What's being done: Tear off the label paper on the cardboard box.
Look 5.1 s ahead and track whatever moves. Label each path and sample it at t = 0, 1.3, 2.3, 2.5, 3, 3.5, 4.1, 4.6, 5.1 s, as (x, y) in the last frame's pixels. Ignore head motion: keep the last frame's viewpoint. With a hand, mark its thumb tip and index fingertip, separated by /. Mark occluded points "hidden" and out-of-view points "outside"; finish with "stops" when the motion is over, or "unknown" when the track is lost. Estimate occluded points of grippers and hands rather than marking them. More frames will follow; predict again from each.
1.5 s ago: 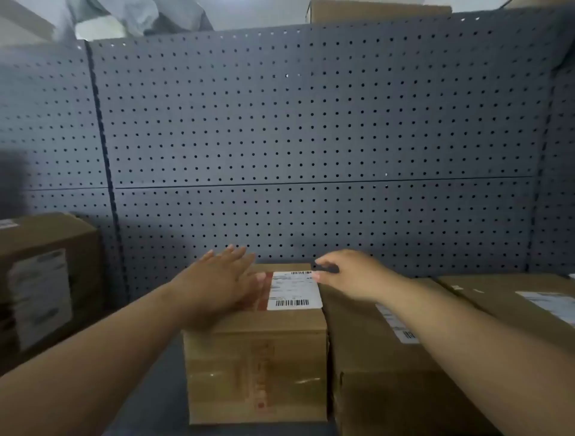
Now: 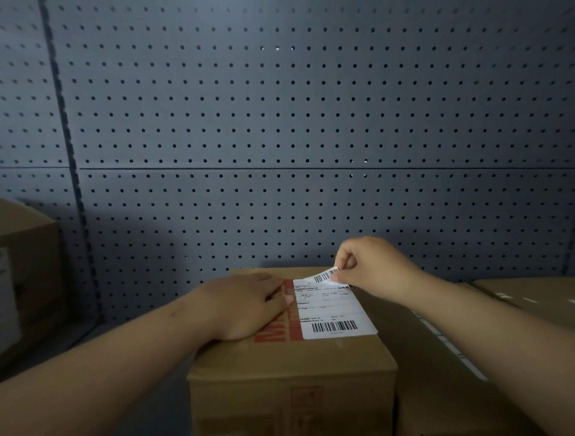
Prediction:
white shipping label: (330, 304) (390, 332) (324, 298) (310, 303) (434, 171) (383, 221) (353, 237) (307, 226) (310, 236)
left hand: (298, 293)/(295, 276) (287, 290)/(288, 274) (291, 286)/(293, 277) (288, 287)/(293, 273) (293, 287)/(294, 272) (353, 188)/(358, 209) (343, 214)/(335, 221) (293, 207)/(288, 216) (302, 214)/(294, 226)
right hand: (329, 273)/(337, 274) (419, 333)/(413, 335) (312, 320)/(313, 282) (310, 308)/(315, 308) (423, 152)/(443, 145) (370, 204)/(385, 195) (349, 220)/(349, 215) (362, 326)/(352, 323) (357, 319)/(354, 321)

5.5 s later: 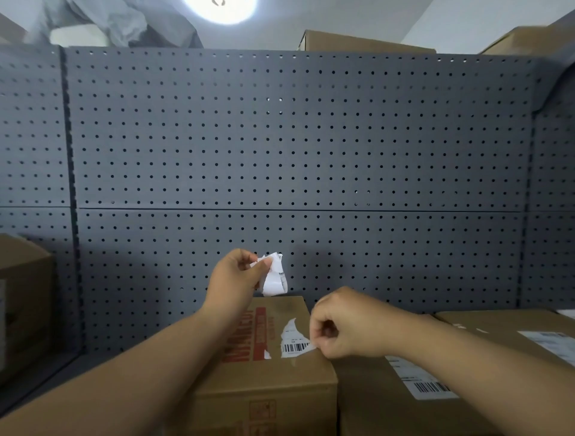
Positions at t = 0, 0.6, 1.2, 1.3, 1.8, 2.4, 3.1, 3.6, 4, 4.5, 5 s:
white shipping label: (274, 274) (277, 280) (280, 284) (279, 284) (279, 269) (329, 268) (344, 255) (264, 264) (262, 277) (262, 281) (264, 283)
torn label scrap with barcode: (296, 342) (298, 339) (298, 340) (299, 339) (297, 343) (297, 343) (297, 343) (297, 343) (291, 343) (289, 336) (280, 321)
left hand: (268, 255)/(262, 264) (272, 262)/(265, 270) (275, 266)/(268, 275) (275, 266)/(268, 275) (275, 249)/(267, 260) (324, 245)/(308, 234) (337, 234)/(337, 248) (256, 246)/(254, 258) (251, 259)/(250, 272) (250, 264)/(251, 270) (255, 265)/(254, 274)
right hand: (315, 338)/(312, 344) (312, 349)/(306, 346) (317, 347)/(317, 355) (318, 343)/(339, 355) (320, 356)/(311, 348) (393, 303)/(383, 299) (375, 301)/(364, 295) (309, 349)/(296, 340) (306, 344)/(313, 343) (293, 334)/(293, 336) (281, 320)/(287, 323)

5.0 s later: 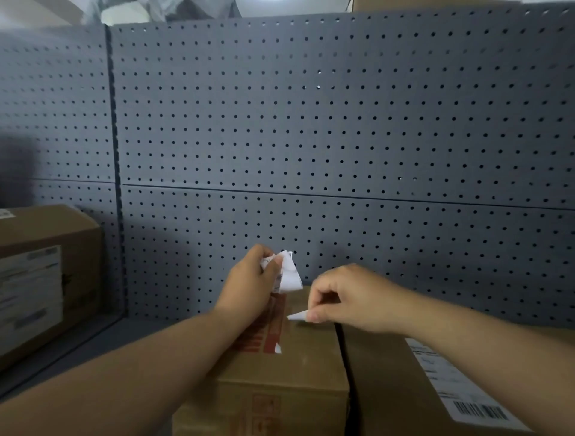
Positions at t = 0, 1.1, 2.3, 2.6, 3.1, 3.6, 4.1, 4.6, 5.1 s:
white shipping label: (287, 271) (286, 272) (265, 281) (267, 286) (267, 285) (267, 287) (267, 286) (268, 283) (291, 275)
torn label scrap with barcode: (299, 316) (317, 232) hidden hidden hidden hidden hidden hidden hidden
left hand: (278, 252)/(277, 261) (275, 251)/(280, 260) (266, 271)/(258, 284) (269, 275)/(265, 286) (265, 276)/(260, 284) (266, 278)/(259, 288) (268, 277)/(264, 285) (268, 274)/(264, 283) (295, 266)/(302, 274)
right hand: (299, 314)/(306, 318) (321, 236)/(323, 243) (269, 343)/(282, 344) (268, 344)/(281, 346) (270, 343)/(277, 342) (275, 333)/(282, 350) (268, 333)/(271, 341) (311, 268)/(308, 279) (290, 268)/(292, 272)

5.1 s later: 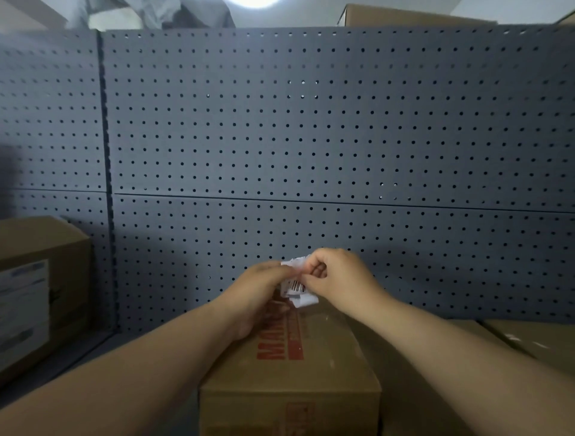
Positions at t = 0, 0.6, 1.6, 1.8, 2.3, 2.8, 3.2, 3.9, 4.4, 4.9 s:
white shipping label: (298, 282) (286, 271) (290, 280) stops
left hand: (302, 273)/(308, 281) (290, 267)/(295, 273) (295, 274)/(296, 282) (296, 275)/(297, 283) (295, 275)/(297, 281) (295, 276)/(297, 282) (295, 276)/(297, 282) (297, 277)/(298, 282) (299, 278)/(303, 283) (298, 270)/(305, 279)
right hand: (297, 275)/(300, 278) (321, 288)/(321, 289) (320, 313)/(321, 315) (316, 311)/(321, 311) (321, 311)/(323, 313) (321, 311)/(322, 311) (323, 301)/(334, 309) (319, 308)/(321, 302) (310, 275)/(312, 284) (295, 281)/(302, 287)

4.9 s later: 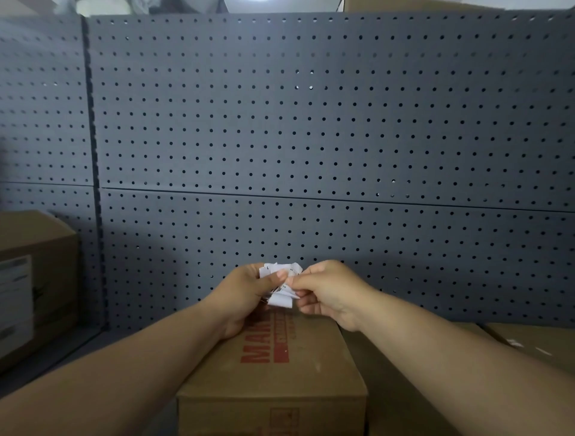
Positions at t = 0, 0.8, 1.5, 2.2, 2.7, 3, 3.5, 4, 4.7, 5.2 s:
white shipping label: (282, 284) (281, 281) (294, 264) (275, 273) (274, 281) stops
left hand: (288, 269)/(296, 279) (285, 269)/(287, 285) (304, 255)/(310, 262) (281, 263)/(284, 268) (278, 272)/(281, 280) stops
right hand: (285, 281)/(291, 288) (285, 331)/(290, 339) (308, 248)/(292, 253) (326, 331)/(318, 326) (315, 312)/(322, 313) (314, 310)/(326, 314) (315, 308)/(325, 310) (316, 308)/(324, 309) (319, 304)/(336, 304) (317, 307)/(334, 308)

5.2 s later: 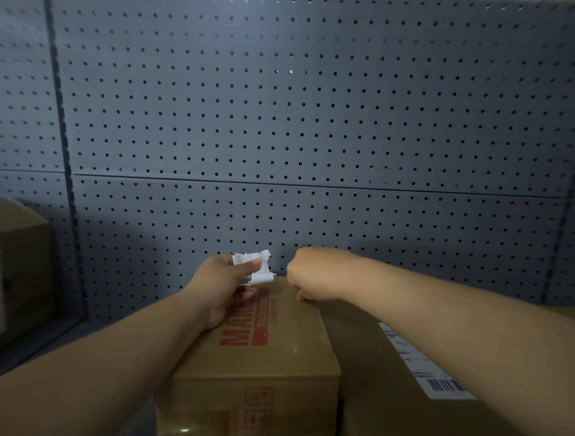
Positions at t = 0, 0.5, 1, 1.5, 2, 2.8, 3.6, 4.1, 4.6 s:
right hand: (297, 289)/(313, 290) (294, 292)/(304, 287) (294, 291)/(304, 289) (295, 292)/(305, 290) (298, 290)/(309, 289) (293, 294)/(300, 291) (295, 293)/(302, 289) (295, 285)/(306, 286) (251, 326)/(263, 325)

